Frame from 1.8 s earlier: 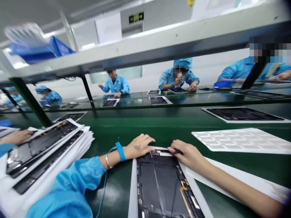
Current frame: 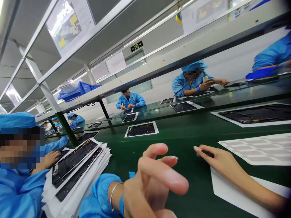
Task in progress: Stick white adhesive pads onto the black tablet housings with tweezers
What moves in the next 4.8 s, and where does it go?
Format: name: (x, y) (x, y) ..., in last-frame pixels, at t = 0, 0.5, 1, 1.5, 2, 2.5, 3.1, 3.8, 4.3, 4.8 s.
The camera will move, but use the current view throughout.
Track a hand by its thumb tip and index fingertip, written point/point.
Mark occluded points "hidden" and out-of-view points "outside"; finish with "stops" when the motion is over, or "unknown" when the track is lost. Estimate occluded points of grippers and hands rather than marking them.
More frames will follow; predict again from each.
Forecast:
black tablet housing on white sheet: (256, 113) (256, 113) (256, 113) (234, 118) (174, 135) (182, 202) outside outside outside outside
black tweezers: hidden (208, 153) (197, 138) (228, 147) outside hidden hidden hidden outside (203, 152)
white adhesive pad: hidden hidden hidden hidden hidden hidden hidden outside outside (192, 169)
left hand: (173, 209)/(173, 211) (178, 198)/(182, 208) (164, 152)/(170, 147) (167, 153)/(174, 149) (168, 151)/(175, 145) outside outside outside outside (170, 166)/(169, 168)

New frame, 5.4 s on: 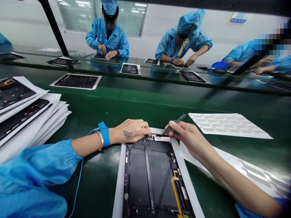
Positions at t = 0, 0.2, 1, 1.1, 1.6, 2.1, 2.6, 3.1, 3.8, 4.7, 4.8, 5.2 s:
black tablet housing on white sheet: (152, 179) (152, 179) (152, 180) (152, 180) (152, 181) (152, 180) (152, 181) (152, 181) (153, 178) (153, 179) (154, 180) (153, 185)
black tweezers: (174, 125) (174, 125) (173, 125) (172, 125) (172, 125) (174, 130) (173, 134) (174, 132) (188, 130) (189, 130) (194, 126) (160, 136)
left hand: (145, 133)/(148, 136) (145, 133)/(148, 136) (146, 133)/(148, 136) (146, 133)/(148, 136) (145, 133)/(152, 137) (144, 133)/(151, 136) (144, 132)/(150, 136) (144, 133)/(149, 137) (147, 135)/(157, 139) (146, 135)/(157, 138) (146, 135)/(160, 138) (145, 132)/(154, 134)
right hand: (168, 120)/(171, 132) (167, 121)/(170, 132) (167, 121)/(170, 133) (167, 121)/(170, 133) (166, 121)/(168, 131) (168, 128)/(164, 133) (164, 133)/(160, 136) (168, 131)/(164, 136) (181, 127)/(177, 133) (182, 126)/(178, 133) (187, 124)/(180, 129) (160, 136)/(156, 140)

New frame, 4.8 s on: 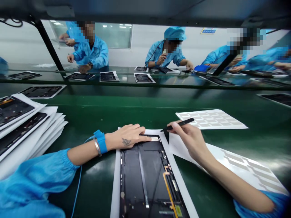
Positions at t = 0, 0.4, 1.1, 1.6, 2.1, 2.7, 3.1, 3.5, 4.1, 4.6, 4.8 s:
black tablet housing on white sheet: (148, 177) hidden hidden hidden hidden (166, 187) (134, 117) (125, 93) stops
black tweezers: (177, 125) (152, 136) (159, 135) (167, 142) (153, 140) (171, 120) (196, 109) (180, 114) (159, 122) stops
left hand: (140, 137)/(152, 139) (139, 134)/(147, 135) (137, 134)/(139, 139) (137, 134)/(139, 140) (137, 134)/(139, 140) (138, 132)/(138, 129) (118, 93)/(116, 95) (114, 88)/(111, 83) (147, 127)/(152, 121) stops
right hand: (171, 123)/(168, 128) (152, 136)/(148, 141) (160, 137)/(159, 141) (163, 143)/(158, 144) (153, 140)/(146, 140) (166, 116)/(162, 121) (188, 105)/(177, 109) (174, 111)/(168, 116) (155, 125)/(152, 121) stops

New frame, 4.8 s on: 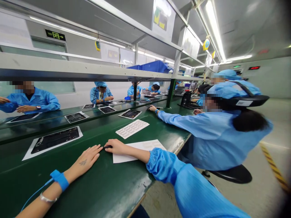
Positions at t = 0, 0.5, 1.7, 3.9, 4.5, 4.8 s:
black tablet housing on white sheet: (130, 114) (130, 114) (130, 114) (130, 114) (114, 120) (113, 121)
black tweezers: (108, 147) (107, 144) (110, 150) (104, 154) stops
right hand: (105, 150)/(103, 148) (105, 149)/(104, 147) (106, 154)/(104, 152) (104, 155)/(100, 154) (110, 126)/(111, 123) (107, 128)/(107, 126)

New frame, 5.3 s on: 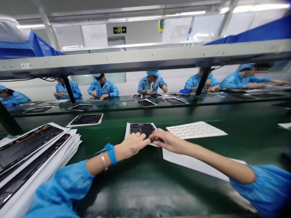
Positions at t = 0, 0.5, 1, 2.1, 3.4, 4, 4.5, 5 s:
black tablet housing on white sheet: (142, 132) (155, 173) (151, 174) (151, 174) (151, 174) (152, 180) stops
black tweezers: (157, 139) (272, 158) outside (288, 174) hidden (156, 135) stops
white adhesive pad: hidden hidden hidden (266, 184) hidden (149, 144) stops
left hand: (142, 142)/(145, 142) (159, 206)/(162, 208) (256, 203)/(269, 193) (259, 201)/(272, 196) (148, 137)/(149, 138) (136, 147)/(141, 148) stops
right hand: (156, 140)/(152, 140) (271, 143)/(249, 153) (289, 170)/(278, 176) (276, 169)/(277, 182) unknown

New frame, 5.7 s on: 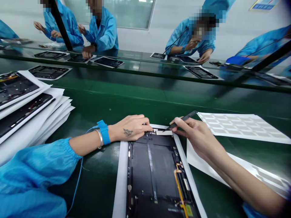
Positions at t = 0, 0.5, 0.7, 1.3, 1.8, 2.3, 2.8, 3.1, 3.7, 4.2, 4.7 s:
black tweezers: (181, 121) (180, 121) (180, 121) (175, 127) (174, 130) (194, 123) (192, 124) (196, 121) (169, 128) (157, 130) (166, 135)
white adhesive pad: (164, 133) (164, 132) (164, 132) (163, 132) (161, 132) (164, 132) (164, 132) (164, 132) (161, 132) (159, 132) (158, 132)
left hand: (144, 129)/(150, 131) (144, 129)/(152, 130) (144, 129)/(154, 130) (144, 129)/(153, 131) (144, 130)/(152, 131) (145, 131)/(155, 132) (146, 131)/(157, 133) (145, 131)/(157, 132) (148, 128)/(153, 128) (147, 127)/(147, 131) (148, 127)/(145, 131)
right hand: (173, 118)/(173, 127) (173, 118)/(173, 127) (172, 119)/(172, 127) (166, 126)/(162, 130) (166, 130)/(162, 130) (185, 120)/(180, 125) (184, 121)/(179, 127) (188, 118)/(182, 124) (168, 128)/(165, 132) (161, 131)/(158, 135) (168, 135)/(162, 135)

